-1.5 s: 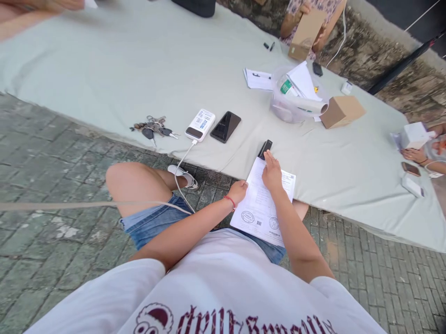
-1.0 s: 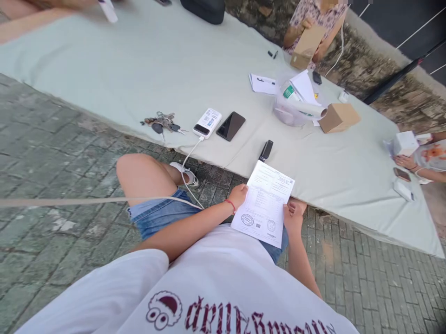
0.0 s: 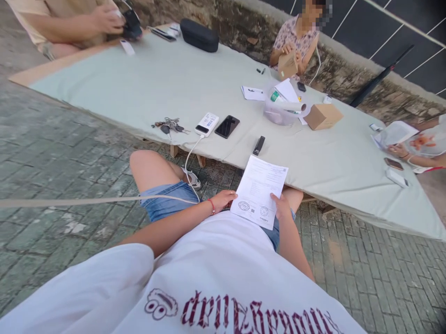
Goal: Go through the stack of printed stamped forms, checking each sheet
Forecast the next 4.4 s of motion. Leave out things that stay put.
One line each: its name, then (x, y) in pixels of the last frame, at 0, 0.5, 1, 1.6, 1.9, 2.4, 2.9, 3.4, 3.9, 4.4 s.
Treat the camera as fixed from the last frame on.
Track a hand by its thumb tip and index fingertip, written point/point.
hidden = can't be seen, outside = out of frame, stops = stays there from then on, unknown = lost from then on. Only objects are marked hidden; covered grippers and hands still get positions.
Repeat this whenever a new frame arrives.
stack of printed stamped forms: (259, 192) (256, 190) (266, 186) (253, 185) (253, 186) (252, 185) (254, 186) (256, 185) (252, 187) (251, 185)
left hand: (242, 197)/(238, 199) (236, 189)/(237, 191) (232, 183)/(231, 185) (225, 189)/(226, 180) (225, 188)/(226, 187) (231, 189)/(227, 191) (226, 184)/(221, 188) (227, 186)/(228, 188) (230, 190)/(223, 192) (230, 187)/(221, 180)
right hand: (270, 193)/(271, 189) (268, 199)/(269, 195) (283, 200)/(285, 194) (268, 195)/(268, 194) (268, 195)/(268, 193) (265, 194)/(266, 192) (267, 198)/(268, 194) (269, 197)/(269, 192) (267, 198)/(269, 197) (271, 197)/(273, 196)

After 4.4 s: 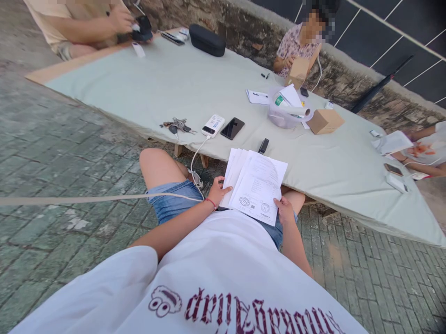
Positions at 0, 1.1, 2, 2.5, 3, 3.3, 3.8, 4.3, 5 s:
stack of printed stamped forms: (255, 186) (250, 183) (287, 138) (281, 147) (275, 155) (263, 183) (257, 182) (274, 190) (270, 189)
left hand: (234, 187)/(225, 180) (232, 184)/(230, 187) (261, 141)/(262, 133) unknown

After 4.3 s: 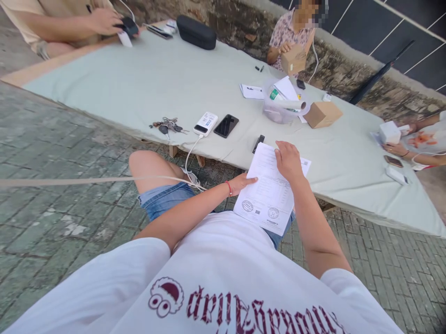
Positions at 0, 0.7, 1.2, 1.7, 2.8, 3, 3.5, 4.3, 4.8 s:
stack of printed stamped forms: (270, 188) (267, 187) (269, 188) (269, 188) (259, 184) (261, 183) (262, 184) (264, 183) (263, 187)
left hand: (260, 179)/(263, 180) (258, 177)/(261, 180) (259, 174)/(262, 181) (259, 176)/(262, 183) (248, 173)/(246, 181) (247, 175)/(244, 183) (242, 175)/(241, 184) (248, 179)/(244, 184) (246, 182)/(242, 188)
right hand: (277, 150)/(274, 143) (271, 151)/(267, 143) (271, 150)/(267, 142) (272, 148)/(268, 144) (261, 154)/(260, 159) (263, 153)/(261, 158) (261, 153)/(258, 157) (260, 136)/(259, 131) (251, 140)/(247, 138)

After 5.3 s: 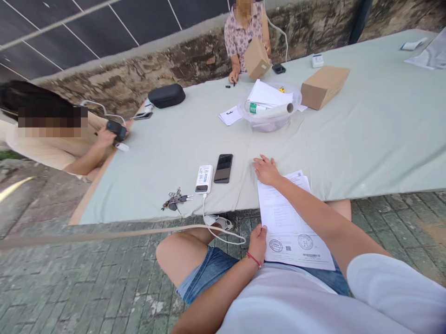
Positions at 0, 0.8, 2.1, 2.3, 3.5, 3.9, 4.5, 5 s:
stack of printed stamped forms: (291, 221) (280, 220) (280, 220) (279, 220) (278, 216) stops
left hand: (269, 225)/(270, 230) (260, 228)/(261, 231) (260, 227)/(260, 231) (260, 226)/(259, 231) (258, 222)/(258, 229) (258, 222)/(259, 228) unknown
right hand: (257, 169)/(251, 166) (291, 192)/(285, 191) (299, 194)/(292, 186) stops

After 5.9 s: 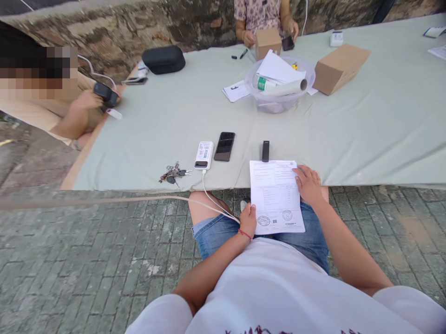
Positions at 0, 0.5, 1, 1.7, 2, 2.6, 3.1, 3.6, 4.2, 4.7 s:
stack of printed stamped forms: (275, 197) (275, 197) (275, 196) (276, 196) (275, 196) (277, 196) (276, 198) (274, 197) (281, 199) (284, 201)
right hand: (299, 177)/(293, 170) (298, 178)/(292, 170) (298, 178)/(292, 171) (298, 178)/(291, 170) (297, 178)/(291, 170) (298, 178)/(291, 170) (310, 181)/(306, 179) (288, 199)/(287, 196) (298, 200)/(298, 198) (303, 206)/(301, 199)

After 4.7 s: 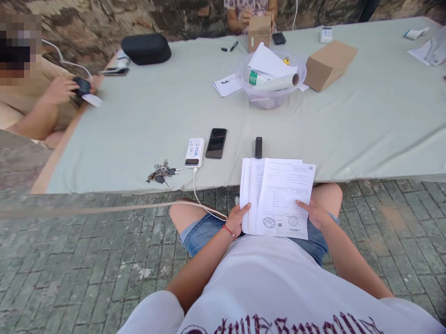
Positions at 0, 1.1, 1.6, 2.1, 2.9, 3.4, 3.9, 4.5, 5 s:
stack of printed stamped forms: (277, 198) (271, 196) (281, 196) (269, 194) (269, 197) (268, 183) (273, 149) (274, 160) (274, 157)
left hand: (252, 205)/(253, 202) (249, 204)/(249, 202) (249, 202)/(249, 203) (250, 206)/(250, 202) (256, 213)/(257, 205) (253, 189)/(254, 176) (253, 165)/(247, 145) (258, 175)/(253, 163) unknown
right hand: (296, 201)/(294, 195) (293, 198)/(294, 198) (311, 192)/(313, 197) (286, 188)/(287, 192) (283, 203)/(279, 199) (289, 198)/(283, 193) (284, 163)/(283, 148) (283, 169)/(281, 154) (287, 173)/(286, 163)

